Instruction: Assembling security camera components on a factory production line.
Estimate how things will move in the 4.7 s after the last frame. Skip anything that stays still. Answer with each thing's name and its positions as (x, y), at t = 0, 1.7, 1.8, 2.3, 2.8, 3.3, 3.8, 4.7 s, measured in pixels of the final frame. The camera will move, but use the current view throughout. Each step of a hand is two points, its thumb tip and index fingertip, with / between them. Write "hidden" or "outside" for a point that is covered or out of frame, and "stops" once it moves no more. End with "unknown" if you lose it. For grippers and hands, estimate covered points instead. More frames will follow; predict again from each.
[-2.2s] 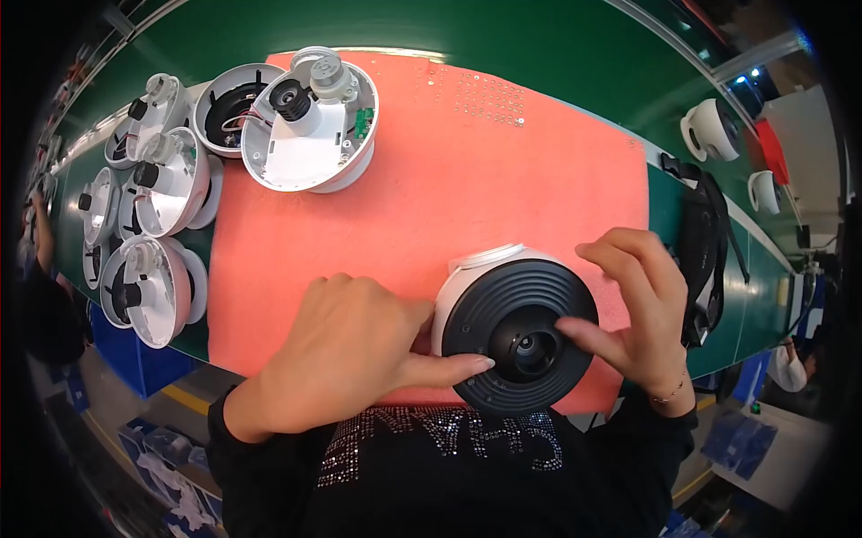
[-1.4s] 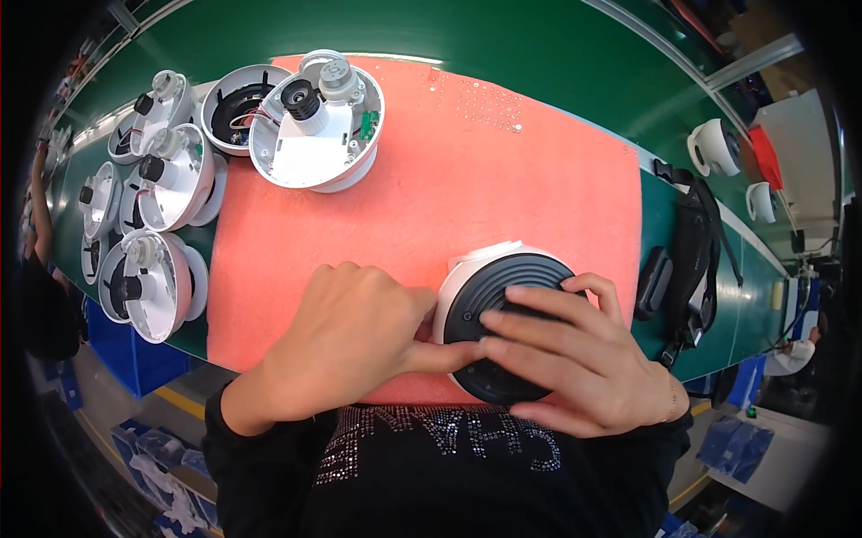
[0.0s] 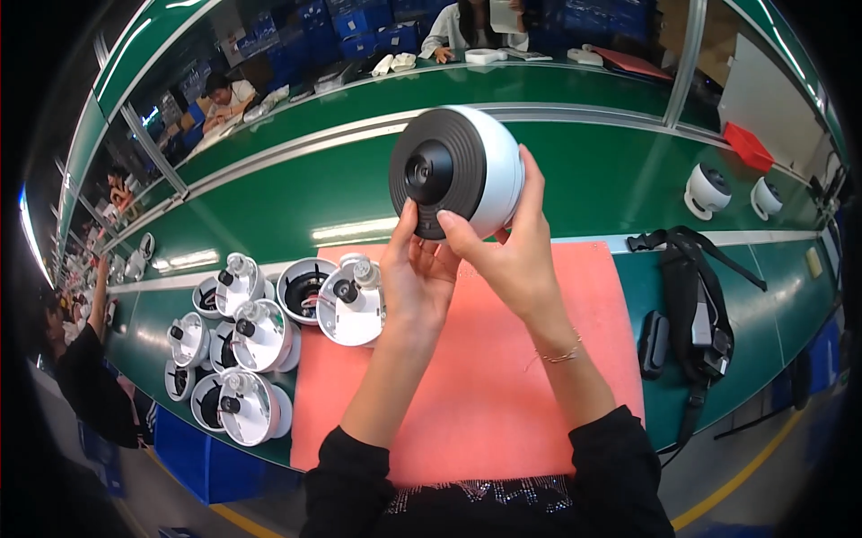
white round security camera: (455, 172) (452, 219) stops
white camera body with lens: (354, 301) (354, 301) (357, 302) (437, 354) (448, 353) stops
black-faced white camera cover: (303, 289) (303, 289) (303, 289) (363, 417) (377, 430) (367, 426) (373, 438) (436, 425)
left hand: (404, 205)/(427, 191) (340, 394)/(354, 371) (319, 390)/(343, 367) (335, 390)/(371, 367) (318, 419)/(380, 381) (308, 436)/(382, 375) (377, 454)/(398, 401) (436, 466)/(417, 440)
right hand: (446, 223)/(517, 154) (466, 241)/(471, 236) (389, 303)/(395, 285) (491, 347)/(459, 302) (486, 320)/(471, 264) (376, 481)/(349, 455) (453, 516)/(401, 459) (497, 456)/(489, 384)

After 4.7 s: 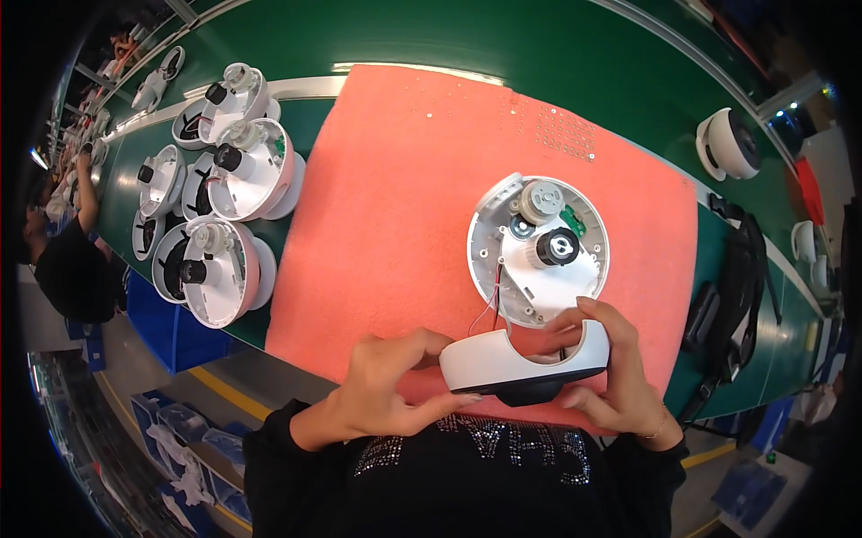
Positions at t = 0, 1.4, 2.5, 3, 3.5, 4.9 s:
black-faced white camera cover: (524, 366) (539, 344) (523, 392) (575, 295) (594, 297) (537, 253)
left hand: (470, 395)/(453, 355) (494, 393)/(476, 344) (463, 389)/(463, 359) (518, 352)/(519, 295) (557, 372)/(544, 305) (487, 281)/(431, 283)
right hand: (553, 401)/(574, 305) (530, 407)/(614, 287) (555, 416)/(578, 352) (655, 274)/(606, 254) (652, 318)/(641, 221) (539, 294)/(547, 190)

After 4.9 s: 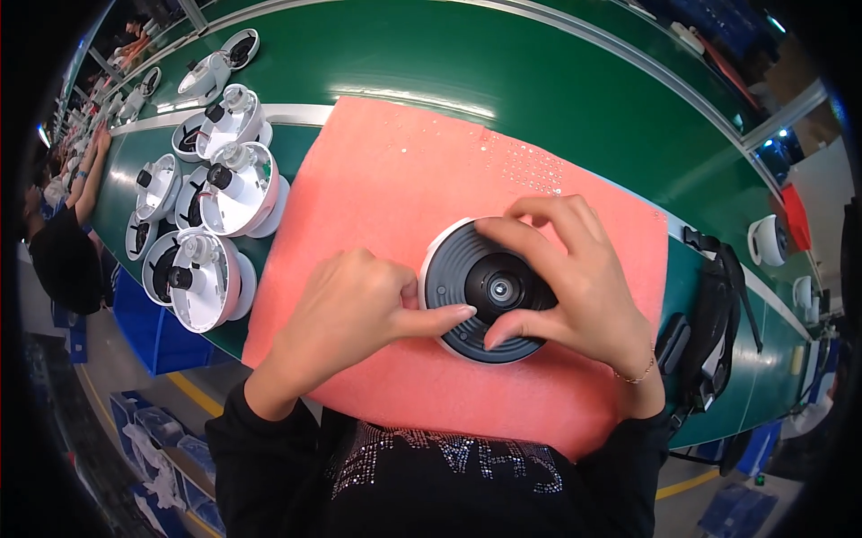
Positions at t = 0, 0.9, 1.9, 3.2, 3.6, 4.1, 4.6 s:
white camera body with lens: (485, 280) (476, 105) (534, 91) (719, 206) stops
black-faced white camera cover: (493, 289) (493, 175) (537, 78) (723, 153) stops
white camera body with lens: (205, 78) (205, 78) (205, 78) (258, 76) (304, 39) (473, 56) (481, 199)
black-faced white camera cover: (240, 48) (240, 48) (240, 48) (240, 48) outside (611, 124) (535, 334)
left hand: (446, 314)/(394, 313) (403, 233)/(414, 103) (437, 53)/(490, 61) (261, 68)/(257, 66) (281, 36)/(284, 48) (416, 22)/(431, 45) (481, 137)/(496, 152)
right hand: (491, 328)/(501, 231) (514, 251)/(560, 60) (479, 149)/(594, 81) (589, 137)/(588, 140) (555, 148)/(571, 128) (588, 213)/(575, 196) (577, 365)/(604, 337)

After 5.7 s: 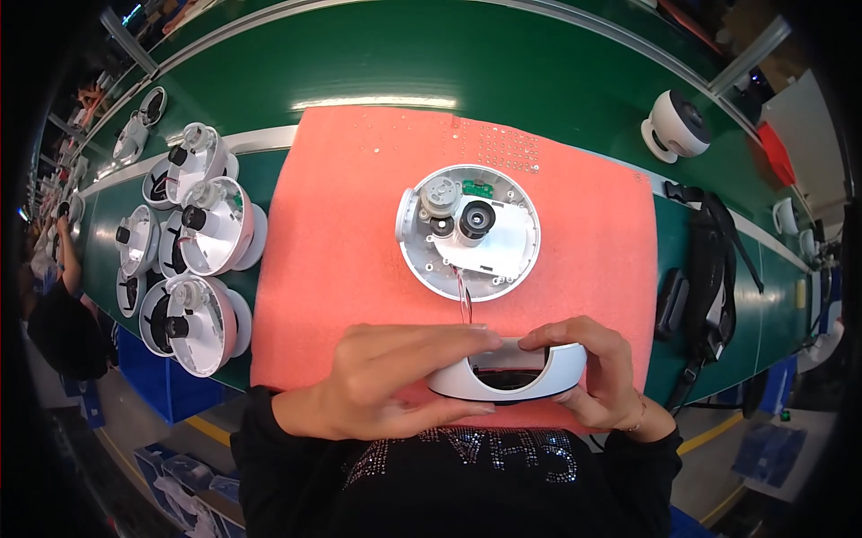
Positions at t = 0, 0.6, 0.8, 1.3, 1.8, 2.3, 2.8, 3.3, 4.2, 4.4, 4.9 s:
black-faced white camera cover: (509, 370) (501, 364) (501, 366) (496, 379) (491, 399) (482, 430) (490, 407) (498, 329) (508, 246) (513, 240) (472, 299)
left hand: (480, 405)/(491, 335) (455, 392)/(433, 350) (454, 392)/(438, 353) (439, 385)/(435, 349) (412, 358)/(405, 355) (424, 363)/(428, 351) (434, 374)/(422, 349) (458, 362)/(438, 321) (475, 320)/(455, 282) (480, 317)/(459, 277) (436, 343)/(425, 285)
right hand: (537, 401)/(551, 329) (539, 385)/(546, 322) (534, 380)/(547, 310) (527, 414)/(545, 341) (525, 390)/(529, 387) (536, 392)/(534, 397) (524, 393)/(527, 345) (526, 378)/(559, 264) (526, 341)/(576, 214) (516, 338)/(585, 213) (544, 363)/(544, 277)

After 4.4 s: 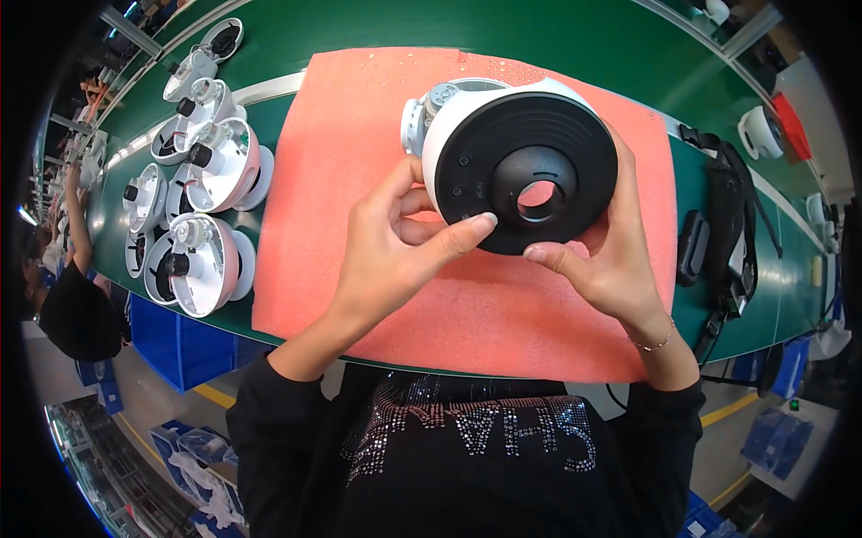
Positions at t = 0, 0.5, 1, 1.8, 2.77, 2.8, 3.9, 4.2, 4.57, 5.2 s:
black-faced white camera cover: (523, 169) (487, 223) (494, 240) (504, 233) (512, 220) (512, 219) (477, 195) (480, 178) (509, 169) (480, 137)
left hand: (486, 223)/(463, 184) (441, 263)/(428, 202) (432, 261)/(431, 228) (444, 264)/(445, 218) (469, 268)/(447, 223) (470, 268)/(447, 222) (433, 249)/(409, 198) (434, 229)/(411, 181) (483, 224)/(443, 186) (412, 165)/(445, 176)
right hand: (526, 251)/(591, 116) (558, 267)/(553, 181) (552, 271)/(552, 196) (543, 262)/(554, 197) (539, 233)/(557, 160) (536, 233)/(557, 159) (532, 247)/(529, 130) (533, 244)/(537, 117) (542, 225)/(563, 102) (598, 134)/(573, 78)

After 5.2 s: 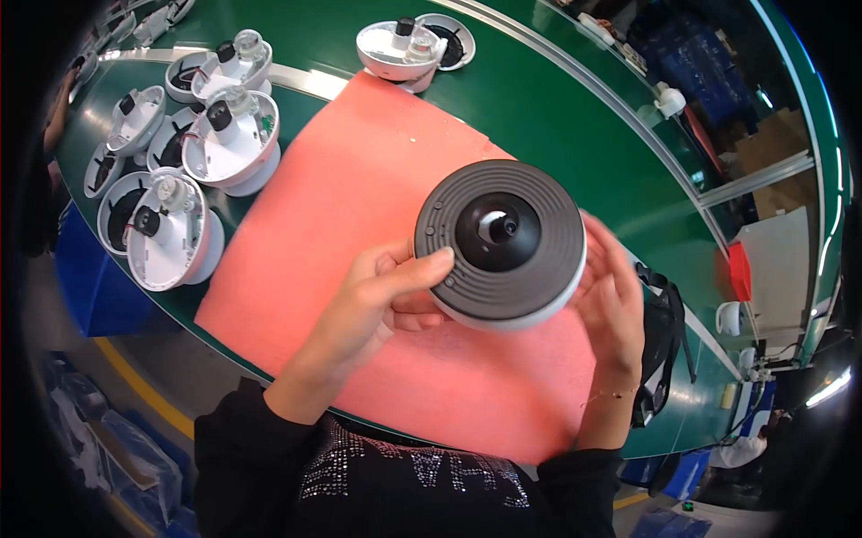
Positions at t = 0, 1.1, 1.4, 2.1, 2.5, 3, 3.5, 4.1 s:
white camera body with lens: (459, 203) (459, 203) (459, 203) (459, 203) (459, 203) (468, 284) (478, 267) (481, 283)
black-faced white camera cover: (500, 243) (500, 264) (510, 258) (515, 255) (449, 314) (484, 394) (487, 330) (478, 303)
left hand: (444, 250)/(455, 264) (468, 329)/(444, 286) (479, 326)/(451, 279) (460, 315)/(459, 274) (413, 327)/(410, 277) (423, 403)/(437, 355) (442, 359)/(419, 309) (424, 306)/(379, 276)
right hand: (594, 277)/(584, 216) (492, 338)/(573, 252) (478, 340)/(577, 247) (493, 352)/(597, 236) (453, 416)/(524, 332) (535, 300)/(516, 272) (532, 360)/(543, 330) (524, 283)/(546, 310)

